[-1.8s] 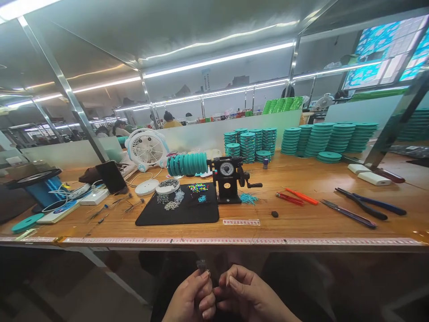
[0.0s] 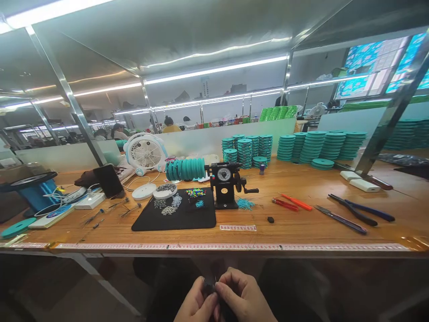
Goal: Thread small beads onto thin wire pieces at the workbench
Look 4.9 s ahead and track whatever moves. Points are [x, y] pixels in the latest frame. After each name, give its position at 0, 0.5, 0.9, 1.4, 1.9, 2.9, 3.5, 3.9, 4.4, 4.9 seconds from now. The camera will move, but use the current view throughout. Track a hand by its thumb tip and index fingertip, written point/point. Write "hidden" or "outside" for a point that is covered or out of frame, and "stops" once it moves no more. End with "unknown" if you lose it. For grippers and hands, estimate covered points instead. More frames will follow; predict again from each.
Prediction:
dark bundle of thin wire pieces: [207, 289] [194, 278] [193, 278] [192, 278] [193, 279] [199, 282] [204, 284] [201, 282] [205, 283] [196, 278]
left hand: [220, 287]/[214, 296] [203, 278]/[202, 291] [204, 277]/[202, 289] [204, 275]/[203, 286] [203, 274]/[203, 287] [211, 280]/[210, 290] [209, 285]/[206, 298] [213, 281]/[211, 286] [215, 281]/[213, 294] [205, 278]/[202, 292]
right hand: [214, 281]/[220, 293] [225, 291]/[220, 291] [224, 288]/[220, 290] [218, 282]/[217, 291] [222, 285]/[219, 290] [213, 303]/[213, 294] [220, 319]/[230, 321] [218, 282]/[221, 293] [214, 279]/[220, 293] [223, 296]/[220, 297]

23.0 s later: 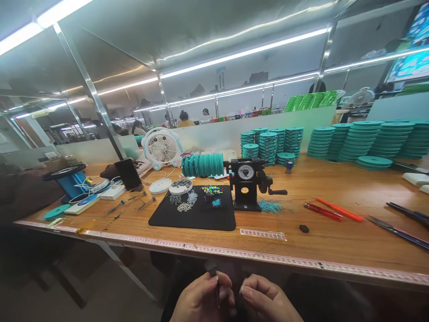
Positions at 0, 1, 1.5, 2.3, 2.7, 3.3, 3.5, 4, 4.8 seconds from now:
dark bundle of thin wire pieces: [213, 273] hidden hidden [211, 280] [213, 287] [207, 280] [213, 286] [212, 285] [210, 282]
small wire bunch with dark beads: [133, 197] hidden hidden [224, 273] [226, 283] [217, 274] [226, 280] [218, 278] hidden
left hand: [217, 278]/[226, 285] [144, 187]/[141, 185] [138, 174]/[136, 175] [232, 287]/[227, 308] [233, 295]/[227, 316] [228, 282]/[222, 304] [235, 290]/[225, 312] [233, 288]/[230, 306] [228, 285]/[228, 299]

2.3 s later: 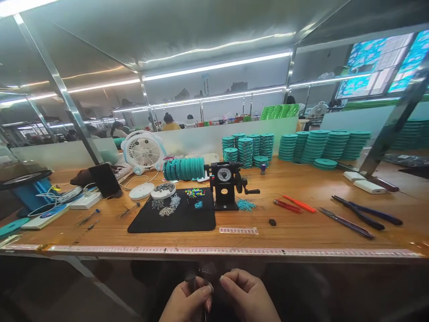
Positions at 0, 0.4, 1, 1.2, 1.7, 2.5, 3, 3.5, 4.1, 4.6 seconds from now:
dark bundle of thin wire pieces: [192, 282] [193, 288] [187, 282] [193, 287] [193, 286] [191, 284] [191, 283] [193, 286] [195, 291] [192, 293]
small wire bunch with dark beads: [204, 273] [205, 282] [197, 274] [206, 279] [199, 278] hidden hidden hidden hidden hidden
left hand: [211, 284]/[206, 306] [211, 292]/[206, 314] [207, 280]/[202, 303] [213, 287]/[205, 311] [212, 286]/[210, 304] [207, 283]/[207, 298] [209, 282]/[208, 295] unknown
right hand: [222, 278]/[222, 289] [215, 279]/[214, 290] [210, 311]/outside [216, 278]/[215, 291] [214, 283]/[217, 297] [215, 311]/[216, 320] [219, 303]/[217, 313] [213, 290]/[217, 304] [219, 272]/[226, 291] [224, 270]/[227, 289]

